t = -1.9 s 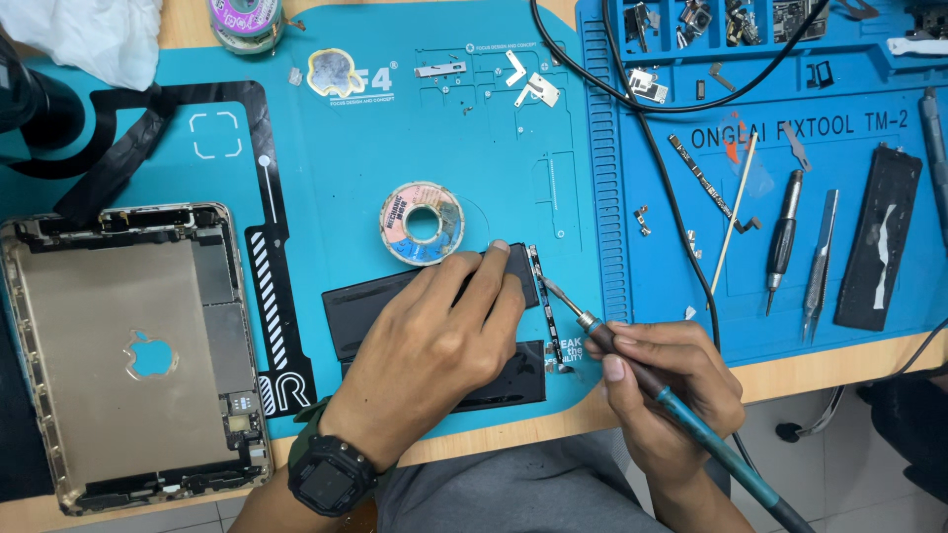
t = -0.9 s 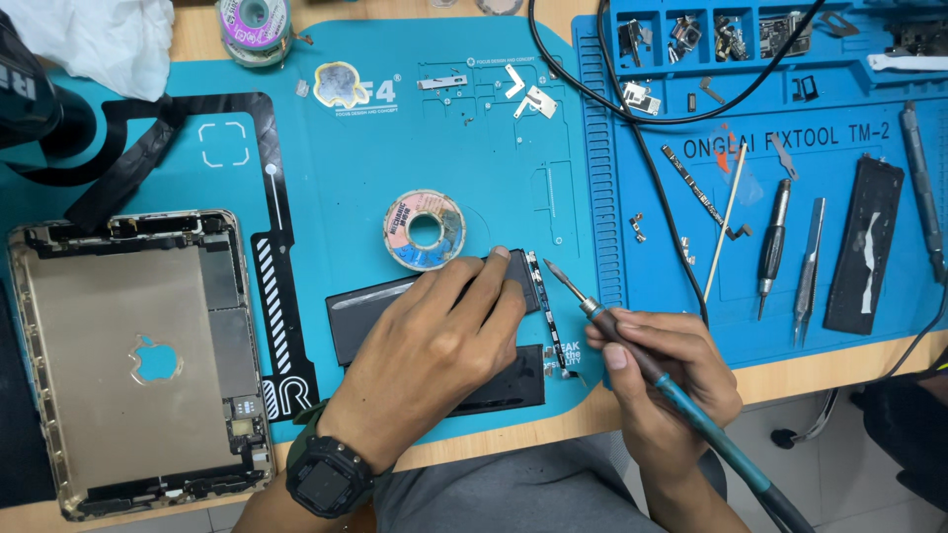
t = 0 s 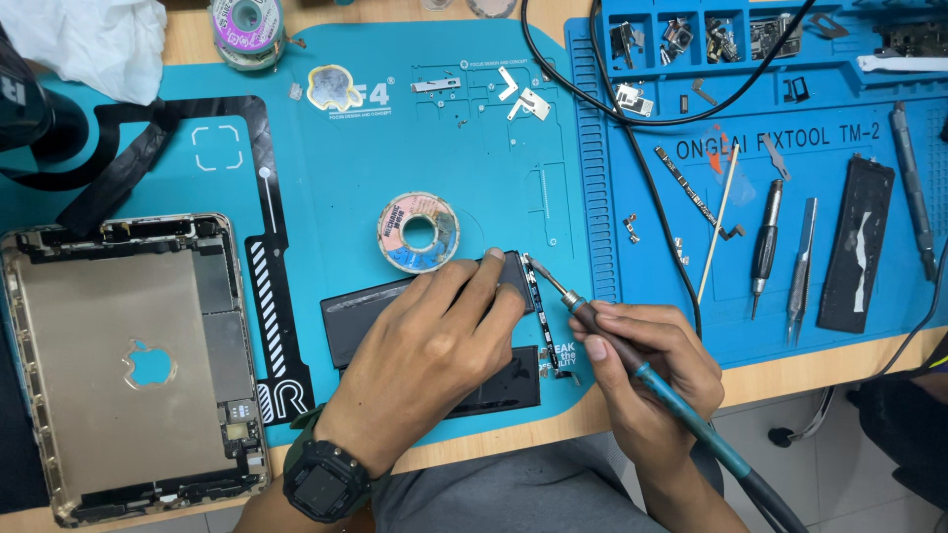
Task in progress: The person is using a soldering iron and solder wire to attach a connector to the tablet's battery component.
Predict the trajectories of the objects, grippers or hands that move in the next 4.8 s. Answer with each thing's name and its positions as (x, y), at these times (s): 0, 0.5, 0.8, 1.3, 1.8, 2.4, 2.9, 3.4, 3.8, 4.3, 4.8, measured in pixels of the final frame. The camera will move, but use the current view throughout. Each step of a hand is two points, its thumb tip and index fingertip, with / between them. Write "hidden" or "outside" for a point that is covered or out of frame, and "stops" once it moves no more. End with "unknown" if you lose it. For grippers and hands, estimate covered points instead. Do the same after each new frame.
left hand: (494, 303)/(493, 310) (491, 309)/(493, 311) (493, 310)/(495, 311) (489, 307)/(492, 316) (509, 275)/(502, 267) (514, 276)/(503, 262) (506, 272)/(509, 255) (508, 272)/(513, 254) (499, 273)/(506, 263) (515, 318)/(491, 310) (517, 300)/(495, 313)

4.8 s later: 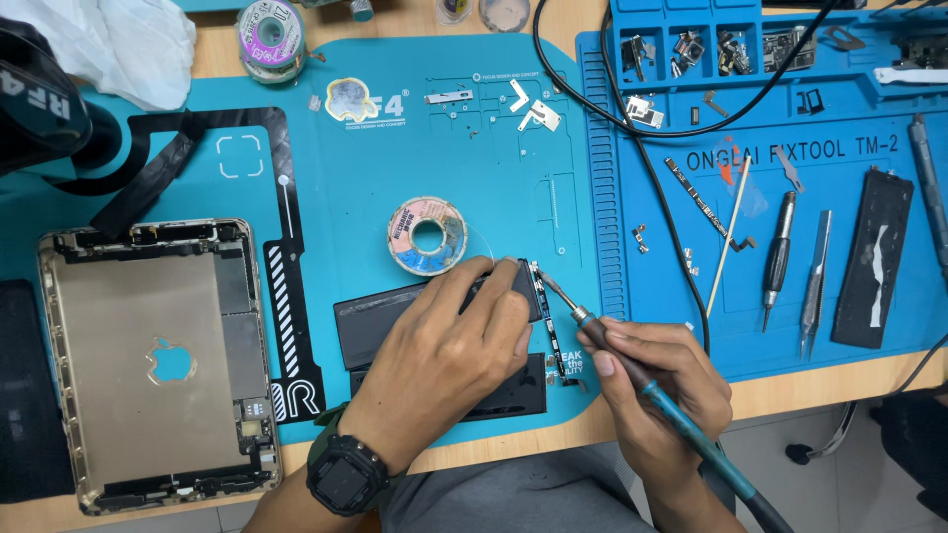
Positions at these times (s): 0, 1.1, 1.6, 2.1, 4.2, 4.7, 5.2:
teal-handled soldering iron: (661, 397) (660, 396) (662, 401) (667, 398) (682, 423) (671, 416) (678, 425)
black tablet battery cell: (437, 314) (437, 314) (437, 313) (438, 312) hidden hidden (432, 290)
thin battery connector strip: (548, 321) (550, 323) (552, 326) (553, 323) hidden hidden (467, 321)
right hand: (599, 355)/(609, 337) (595, 350)/(606, 332) (602, 355)/(611, 339) (606, 354)/(615, 337) (638, 375)/(641, 339) (628, 370)/(631, 333) (622, 370)/(627, 335)

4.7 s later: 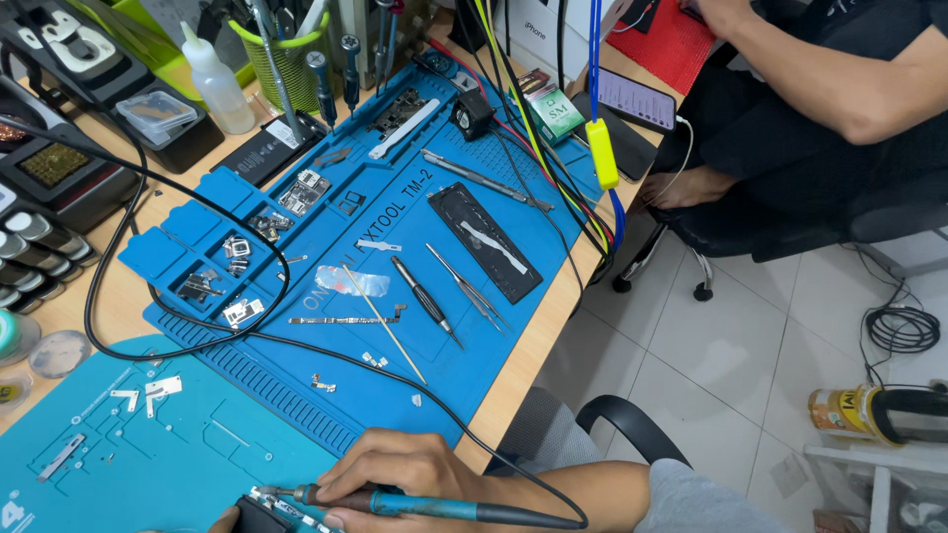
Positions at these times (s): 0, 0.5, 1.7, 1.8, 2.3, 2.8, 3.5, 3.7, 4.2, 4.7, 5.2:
thin battery connector strip: hidden (315, 532) (286, 527) stops
right hand: (339, 516)/(321, 487) (329, 526)/(312, 497) (324, 506)/(321, 488) (325, 505)/(319, 487) (331, 501)/(328, 484) (333, 503)/(331, 484) (334, 503)/(333, 483) (337, 502)/(336, 483) (342, 498)/(340, 479) (335, 503)/(333, 480) (335, 492)/(332, 462)

